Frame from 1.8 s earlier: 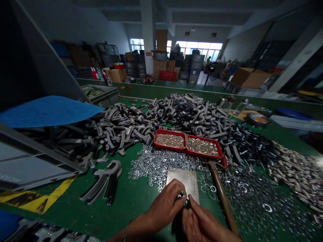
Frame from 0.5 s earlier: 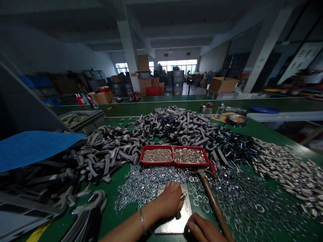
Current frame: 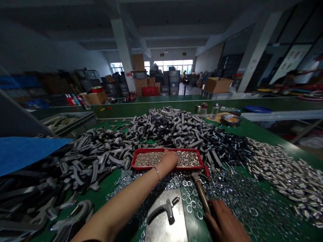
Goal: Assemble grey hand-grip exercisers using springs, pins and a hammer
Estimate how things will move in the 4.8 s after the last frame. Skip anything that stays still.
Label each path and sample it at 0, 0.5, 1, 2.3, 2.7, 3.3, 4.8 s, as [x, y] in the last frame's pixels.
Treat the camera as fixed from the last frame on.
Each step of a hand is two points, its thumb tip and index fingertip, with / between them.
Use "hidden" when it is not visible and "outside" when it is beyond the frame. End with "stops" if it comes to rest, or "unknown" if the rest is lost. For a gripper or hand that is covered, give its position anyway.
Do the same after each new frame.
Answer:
wooden-handled hammer: [205, 202] [215, 214] [202, 213] [190, 187] [207, 210] stops
grey grip handle with spring and knob: [165, 208] [165, 208] [168, 208] [168, 206] [169, 213] [172, 228] outside
grey hooked grip handle: hidden hidden hidden hidden hidden [136, 140] [169, 233]
left hand: [181, 161]/[179, 156] [180, 158]/[180, 156] [166, 201]/[166, 203] [134, 149]/[135, 147] unknown
right hand: [207, 214]/[206, 208] [206, 205]/[204, 205] [202, 222]/[197, 213] [180, 203]/[176, 202] unknown

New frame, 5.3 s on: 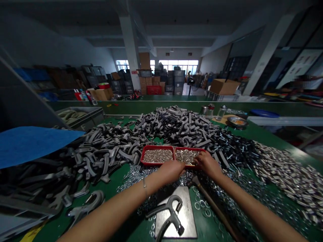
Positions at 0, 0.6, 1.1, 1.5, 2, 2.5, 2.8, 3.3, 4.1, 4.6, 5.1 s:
wooden-handled hammer: [212, 205] [212, 205] [212, 205] [212, 205] [214, 205] [211, 220] [205, 227] [221, 223] stops
red-handled awl: [214, 172] [214, 172] [214, 172] [214, 172] [214, 172] [214, 172] [214, 172] [214, 173] [187, 191] [181, 199] [186, 179]
grey hooked grip handle: [168, 204] [168, 204] [168, 204] [170, 206] [172, 202] [170, 203] [169, 205] [180, 215] [182, 220] [180, 222] [183, 218]
left hand: [184, 172]/[182, 171] [190, 160]/[188, 157] [183, 176]/[185, 176] [165, 203]/[166, 207] [170, 206]/[171, 210] [168, 228]/[176, 211] [166, 227]/[162, 195] [164, 211]/[167, 200] [171, 222]/[170, 204] stops
right hand: [195, 159]/[195, 161] [192, 156]/[191, 157] [184, 195]/[185, 201] [182, 200]/[182, 206] [209, 200]/[212, 204] [207, 229]/[207, 233] [197, 236]/[195, 238] [217, 181]/[219, 184] [180, 192]/[180, 193] [174, 201]/[174, 200] [182, 179]/[183, 184]

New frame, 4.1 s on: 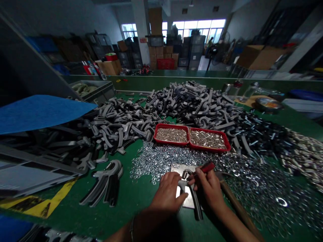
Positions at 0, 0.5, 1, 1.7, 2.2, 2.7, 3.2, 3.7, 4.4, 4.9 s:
red-handled awl: [203, 171] [195, 177] [203, 160] hidden hidden hidden [198, 157] stops
grey hooked grip handle: [194, 194] [191, 195] [194, 192] [193, 188] [193, 188] [193, 188] [193, 190] [194, 193] stops
right hand: [196, 171]/[195, 172] [189, 178]/[189, 178] [199, 159]/[199, 164] [182, 138]/[184, 139] [180, 137]/[181, 135] [181, 136]/[182, 135] [203, 187]/[204, 189] [189, 185]/[188, 187] [192, 185]/[190, 187] [200, 184]/[200, 190]

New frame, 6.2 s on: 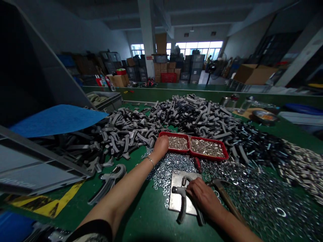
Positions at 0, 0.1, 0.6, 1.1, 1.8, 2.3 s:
wooden-handled hammer: [230, 204] [230, 204] [230, 204] [239, 203] [216, 208] [227, 205]
left hand: [169, 141]/[168, 140] [167, 142]/[168, 142] [163, 187]/[165, 188] [172, 186]/[174, 186] [179, 176]/[181, 179] [188, 172]/[188, 176]
right hand: [187, 191]/[188, 191] [188, 191]/[188, 191] [206, 198]/[199, 190] [232, 208]/[232, 202] [208, 207]/[208, 214] [220, 201]/[215, 203]

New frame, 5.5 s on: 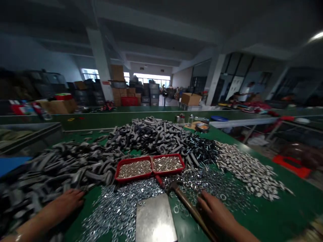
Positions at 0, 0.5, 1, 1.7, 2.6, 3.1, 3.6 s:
left hand: [80, 201]/[84, 203] [98, 187]/[96, 181] outside outside/[143, 240] unknown
right hand: [200, 197]/[201, 201] [220, 170]/[223, 170] unknown

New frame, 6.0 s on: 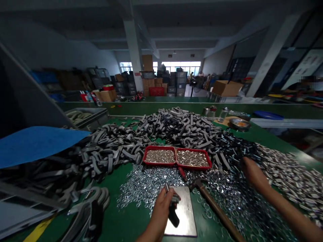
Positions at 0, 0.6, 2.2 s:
grey grip handle: [173, 198] [171, 208] outside
steel coil spring: [167, 188] [168, 195] [159, 240]
adjusting screw with black knob: [243, 162] [184, 209] outside
left hand: [173, 186]/[177, 194] [174, 197]/[177, 202] outside
right hand: [236, 164]/[234, 164] [188, 216]/[183, 206] outside

